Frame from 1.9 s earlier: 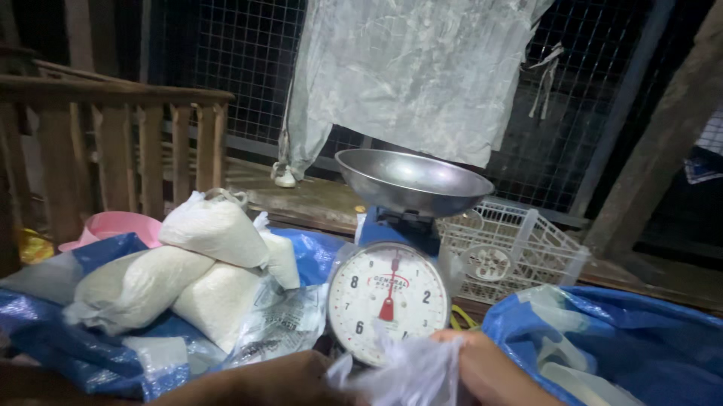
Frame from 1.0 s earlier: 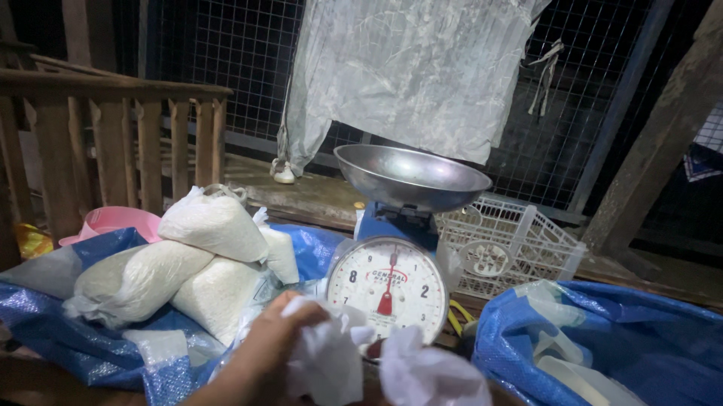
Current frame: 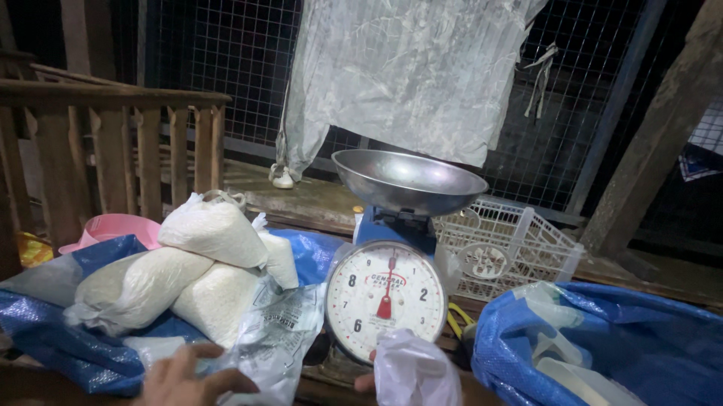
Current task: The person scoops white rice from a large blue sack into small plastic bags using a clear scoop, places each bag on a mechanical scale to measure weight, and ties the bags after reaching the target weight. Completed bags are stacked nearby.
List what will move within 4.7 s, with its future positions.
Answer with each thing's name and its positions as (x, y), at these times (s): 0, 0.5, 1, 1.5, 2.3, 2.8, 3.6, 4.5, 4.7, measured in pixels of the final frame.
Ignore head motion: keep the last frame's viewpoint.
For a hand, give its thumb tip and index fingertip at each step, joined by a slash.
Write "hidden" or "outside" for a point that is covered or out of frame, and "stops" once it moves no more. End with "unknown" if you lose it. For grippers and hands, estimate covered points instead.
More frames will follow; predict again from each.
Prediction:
small white plastic bag: (415, 372) (415, 376) (413, 372) (415, 358) (379, 372) (371, 370) (404, 373) (432, 389) (446, 387)
printed pack of plastic bags: (275, 338) (289, 340) (283, 326) (273, 337) stops
large blue rice sack: (604, 347) (604, 347) (604, 347) (604, 347) (604, 347) (604, 347) (604, 347) (610, 363) (612, 363)
left hand: (241, 405)/(239, 393) (273, 347)/(279, 332) (256, 383)/(259, 374) (426, 395)/(413, 375) (355, 360)/(354, 361) (324, 377)/(344, 331) (350, 390)/(349, 345) (378, 382)/(371, 389) (414, 365)/(389, 376)
right hand: (393, 353)/(392, 343) (391, 353)/(390, 342) (406, 358)/(406, 346) (418, 361)/(408, 339) (388, 362)/(382, 343) (428, 392)/(398, 365) (601, 341)/(608, 335) (584, 308)/(588, 314) (575, 287)/(576, 299)

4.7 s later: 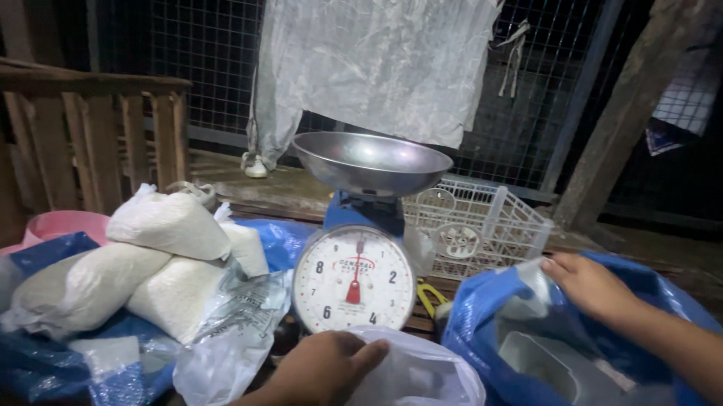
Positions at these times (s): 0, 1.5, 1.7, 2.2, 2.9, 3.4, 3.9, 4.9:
small white plastic bag: (416, 370) hidden hidden (400, 260) (349, 329) (347, 325) (372, 333) (400, 241)
large blue rice sack: (576, 336) (498, 357) (507, 356) (522, 324) (469, 333) (482, 333) (510, 332) (542, 316)
left hand: (382, 350)/(361, 362) (362, 337)/(357, 362) (358, 340)/(355, 363) (458, 282)/(405, 274) (432, 241)/(419, 260) (412, 243)/(409, 264) (446, 248)/(451, 283) (491, 307)/(461, 258)
right hand: (544, 265)/(546, 277) (543, 351)/(534, 351) (546, 310)/(538, 327) (520, 229)/(509, 247) (474, 265)/(480, 253) (562, 389)/(592, 365) (468, 290)/(476, 233) (578, 249)/(575, 241)

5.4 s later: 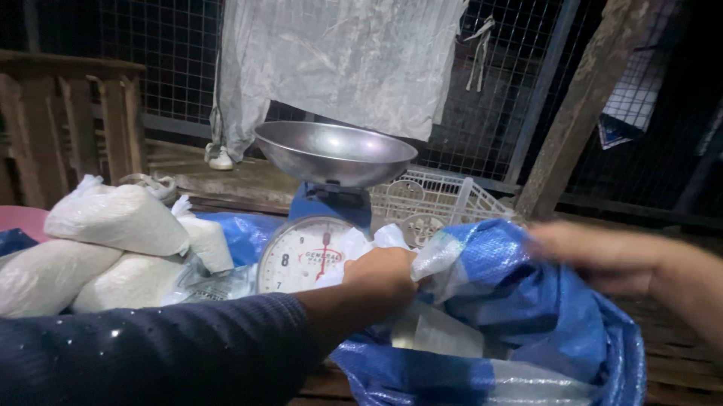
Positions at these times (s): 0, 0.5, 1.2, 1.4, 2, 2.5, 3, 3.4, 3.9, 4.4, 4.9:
small white plastic bag: (364, 246) (366, 242) hidden hidden hidden (338, 239) (313, 356) (314, 361) (330, 361) (324, 370) (337, 354)
large blue rice sack: (497, 321) (496, 319) (529, 270) (518, 272) (467, 311) (459, 315) (463, 340) (462, 338) (483, 338) (485, 326) (486, 329)
clear plastic scoop: (438, 334) (438, 334) (438, 334) (438, 334) (438, 334) (438, 334) (438, 334) (438, 334) (438, 334) (450, 332) (452, 342)
left hand: (424, 278)/(422, 278) (429, 264)/(417, 262) (474, 141)/(464, 146) (480, 149)/(469, 155) (452, 197)/(437, 203) (408, 280)/(378, 269) (363, 271)/(347, 283) (361, 271)/(347, 286) (370, 270)/(360, 286) (373, 273)/(358, 300) (315, 308)/(306, 280)
right hand: (501, 239)/(482, 260) (492, 229)/(480, 245) (545, 136)/(533, 140) (542, 159)/(534, 167) (479, 260)/(481, 232) (536, 310)/(493, 290) (541, 354)/(530, 356) (498, 363)/(492, 351) (557, 311)/(542, 304) (469, 344)/(459, 321) (449, 327)/(425, 312)

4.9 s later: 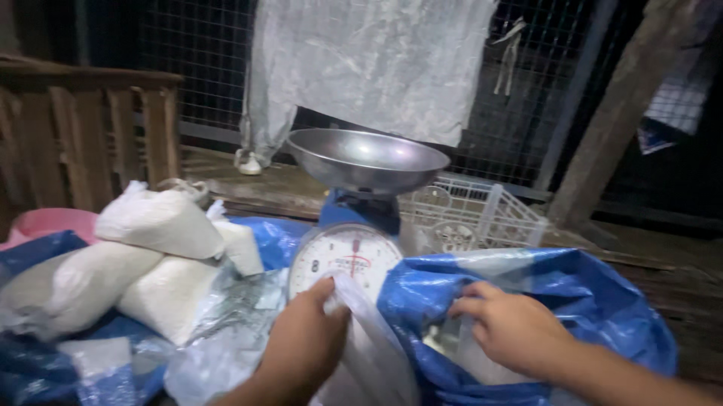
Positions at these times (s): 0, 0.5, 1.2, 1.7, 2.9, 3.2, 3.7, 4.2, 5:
small white plastic bag: (364, 352) (378, 367) (377, 368) (397, 375) (390, 372) (374, 363) (371, 367) (365, 361) (355, 360)
clear plastic scoop: (480, 344) (462, 329) (511, 329) (501, 323) (483, 337) (483, 341) (491, 345) stops
left hand: (343, 305)/(333, 279) (364, 384)/(335, 313) (354, 381)/(362, 344) (382, 404)/(382, 363) (375, 388)/(374, 369) (351, 353)/(364, 335) (351, 340)/(372, 333) (329, 356)/(349, 330) (302, 346)/(334, 326)
right hand: (475, 329)/(451, 314) (434, 345)/(478, 302) (525, 366)/(521, 285) (502, 363)/(503, 296) (531, 355)/(505, 329) (521, 340)/(504, 359) (394, 332)/(384, 325) (410, 386)/(393, 342) (396, 396)/(414, 385)

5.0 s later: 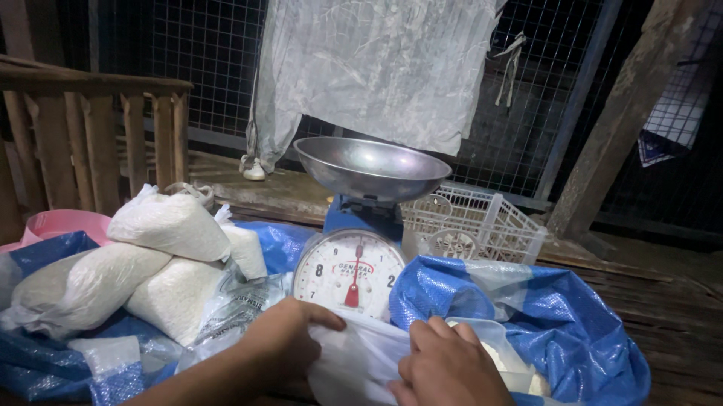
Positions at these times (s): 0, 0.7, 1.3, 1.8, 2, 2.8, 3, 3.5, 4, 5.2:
small white plastic bag: (359, 361) (358, 353) (364, 361) (369, 360) (362, 346) (335, 331) (348, 330) (353, 349) (355, 343) (339, 349)
clear plastic scoop: (493, 352) (493, 352) (474, 339) (477, 341) (483, 342) (498, 308) (481, 307) (423, 338) (411, 338) (388, 336)
left hand: (307, 347)/(339, 328) (328, 375)/(366, 336) (334, 362)/(335, 328) (332, 357)/(356, 329) (326, 343)/(339, 299) (322, 323)/(320, 285) (329, 323)/(332, 274) (352, 351)/(387, 279) (360, 363)/(379, 316) (345, 382)/(358, 347)
right hand: (399, 397)/(416, 386) (375, 398)/(368, 395) (455, 344)/(480, 304) (485, 381)/(489, 317) (482, 371)/(533, 312) (513, 296)/(534, 272) (507, 283)/(507, 259) (456, 322)/(442, 294) (398, 320)/(410, 279) (360, 343)/(373, 302)

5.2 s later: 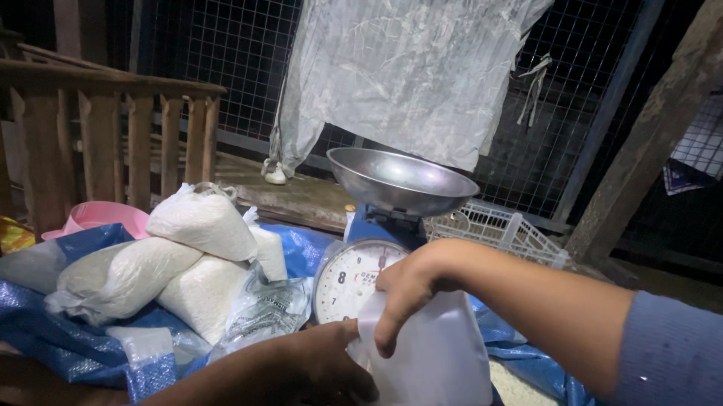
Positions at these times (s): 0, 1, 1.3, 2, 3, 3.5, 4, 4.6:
small white plastic bag: (359, 359) (384, 354) (356, 350) (356, 355) (347, 360) (344, 355) (337, 364) (345, 355)
clear plastic scoop: (429, 352) (538, 365) (540, 361) (480, 364) (521, 308) (427, 299) (359, 307) (465, 300)
left hand: (365, 392)/(377, 359) (369, 340)/(363, 298) (354, 340)/(346, 294) (360, 367)/(344, 310) (345, 358)/(322, 302) (348, 366)/(325, 299) (346, 379)/(332, 299) (343, 366)/(318, 306)
right hand: (386, 355)/(395, 314) (539, 390)/(515, 312) (529, 373)/(495, 331) (470, 383)/(450, 321) (536, 304)/(533, 256) (426, 322)/(391, 233) (388, 372)/(317, 288) (453, 306)/(456, 226)

